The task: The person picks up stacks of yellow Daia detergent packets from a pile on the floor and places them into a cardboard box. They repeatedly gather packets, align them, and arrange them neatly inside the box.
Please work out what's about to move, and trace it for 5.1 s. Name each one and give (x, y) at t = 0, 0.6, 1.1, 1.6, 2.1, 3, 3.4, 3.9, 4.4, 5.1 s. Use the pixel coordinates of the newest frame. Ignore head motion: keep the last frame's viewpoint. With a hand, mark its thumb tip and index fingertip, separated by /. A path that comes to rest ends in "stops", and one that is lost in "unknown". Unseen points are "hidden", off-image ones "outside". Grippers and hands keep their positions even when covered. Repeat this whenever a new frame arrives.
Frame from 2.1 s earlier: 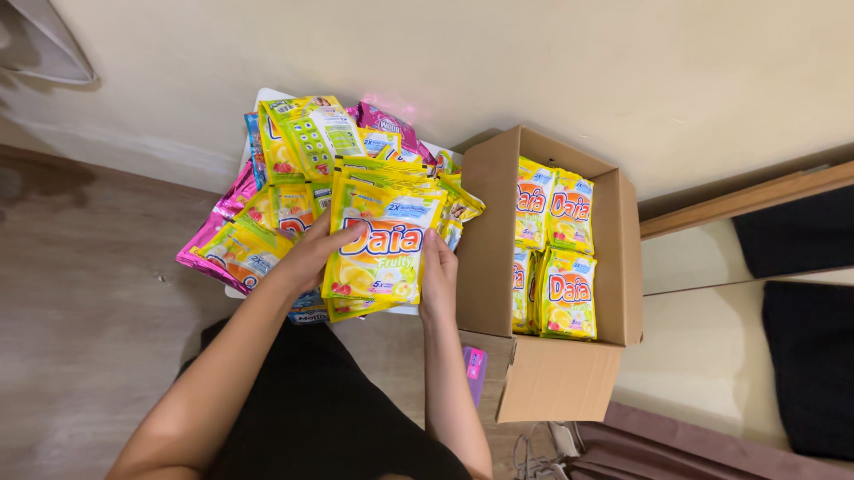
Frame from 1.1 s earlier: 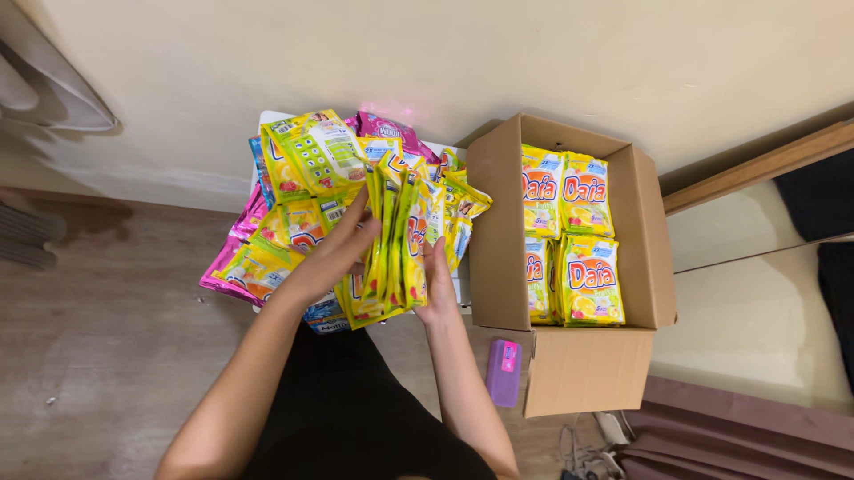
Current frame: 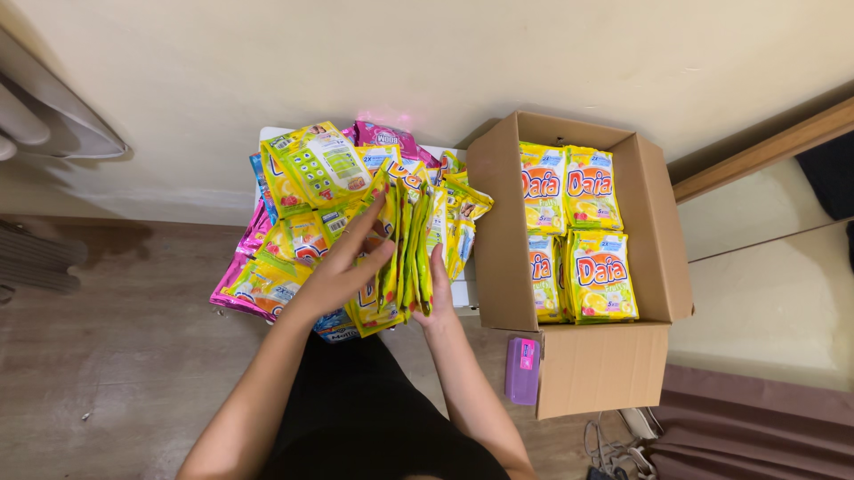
stack of yellow Daia detergent packets: (414, 247) (394, 243) (368, 245) (379, 248) (405, 227) (387, 219) (393, 221) (397, 223) (413, 199) (525, 210)
left hand: (389, 249)/(379, 197) (371, 235)/(367, 205) (330, 237)/(361, 224) (349, 239)/(372, 223) (371, 252)/(374, 193) (359, 192)/(360, 180) (370, 199)/(369, 194) (368, 201)/(373, 196) (381, 229)/(371, 172) (510, 228)/(488, 164)
right hand: (442, 245)/(402, 230) (474, 234)/(429, 218) (479, 237)/(440, 205) (432, 247)/(428, 210) (411, 254)/(421, 226) (401, 287)/(422, 201) (411, 241)/(415, 212) (464, 210)/(423, 207) (425, 235)/(434, 214) (533, 255)/(548, 214)

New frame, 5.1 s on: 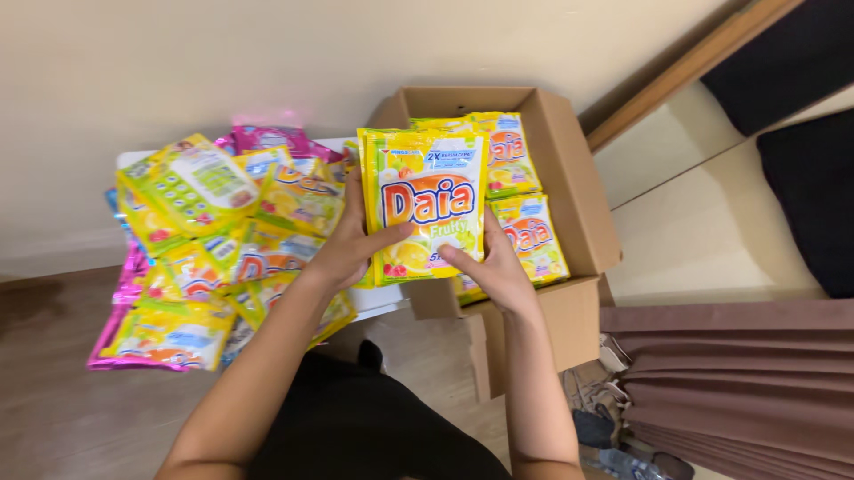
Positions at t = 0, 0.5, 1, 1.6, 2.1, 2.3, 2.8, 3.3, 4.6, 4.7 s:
stack of yellow Daia detergent packets: (424, 204) (503, 218) (499, 219) (514, 224) (523, 228) (526, 230) (512, 223) (504, 223) (513, 222) (513, 220)
left hand: (409, 228)/(377, 161) (487, 199)/(454, 164) (476, 194)/(444, 178) (511, 234)/(499, 189) (511, 255)/(513, 207) (512, 260)/(517, 211) (501, 221)/(487, 186) (488, 197)/(481, 185) (484, 193)/(493, 193) (484, 193)/(492, 192)
right hand: (441, 250)/(453, 201) (511, 256)/(524, 198) (550, 219)/(530, 201) (519, 250)/(519, 217) (516, 255)/(524, 211) (518, 257)/(529, 208) (528, 243)/(532, 205) (519, 288)/(525, 213) (593, 216)/(554, 188) (593, 215)/(558, 186)

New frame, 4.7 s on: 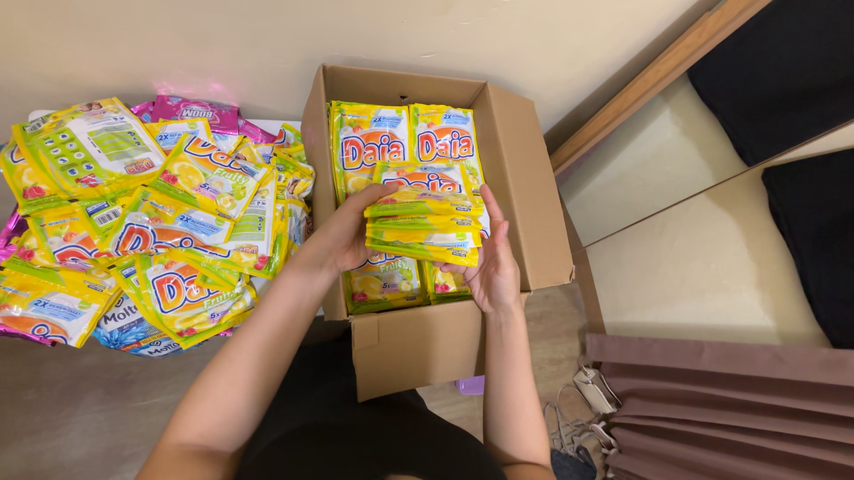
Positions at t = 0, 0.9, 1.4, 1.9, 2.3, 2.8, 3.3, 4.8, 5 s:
stack of yellow Daia detergent packets: (426, 220) (424, 207) (437, 208) (445, 219) (428, 220) (412, 246) (427, 227) (402, 248) (397, 253)
left hand: (393, 185)/(413, 188) (401, 195)/(421, 194) (391, 190)/(401, 178) (392, 201)/(413, 180) (409, 215)/(389, 170) (397, 220)/(376, 206) (390, 217)/(375, 185) (394, 241)/(356, 204) (391, 253)/(375, 224)
right hand: (507, 221)/(482, 188) (515, 196)/(476, 160) (475, 197)/(453, 185) (473, 194)/(426, 193) (455, 210)/(431, 199) (437, 226)/(419, 223) (471, 203)/(453, 193) (429, 238)/(417, 229) (425, 248)/(414, 243)

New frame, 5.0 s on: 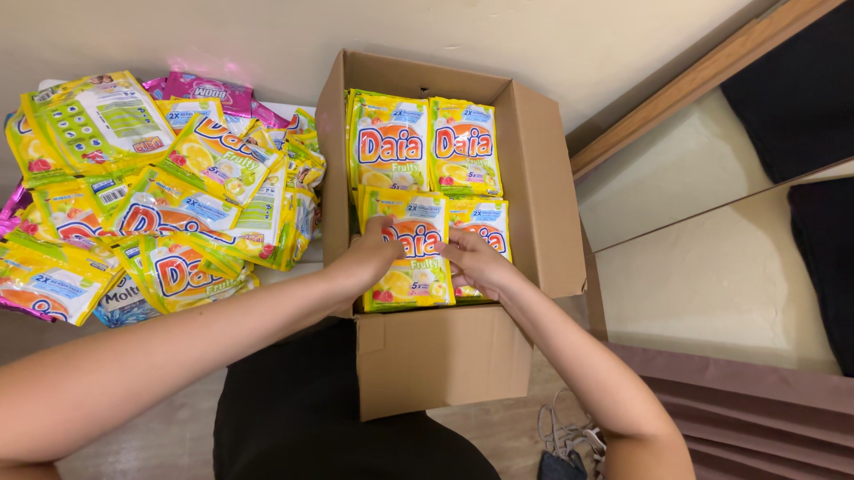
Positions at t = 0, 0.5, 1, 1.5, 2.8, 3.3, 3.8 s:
stack of yellow Daia detergent packets: (407, 248) (406, 252) (403, 254) (477, 204) (487, 194) (429, 252) (405, 251)
left hand: (402, 248)/(387, 217) (408, 273)/(398, 259) (412, 268)/(403, 263) (459, 218)/(441, 155) (407, 150)/(441, 199) (405, 235)/(403, 194) (388, 286)/(394, 205)
right hand: (436, 245)/(425, 238) (436, 250)/(429, 250) (433, 251)/(430, 255) (509, 201)/(487, 194) (522, 201)/(506, 188) (442, 236)/(453, 194) (419, 247)/(411, 204)

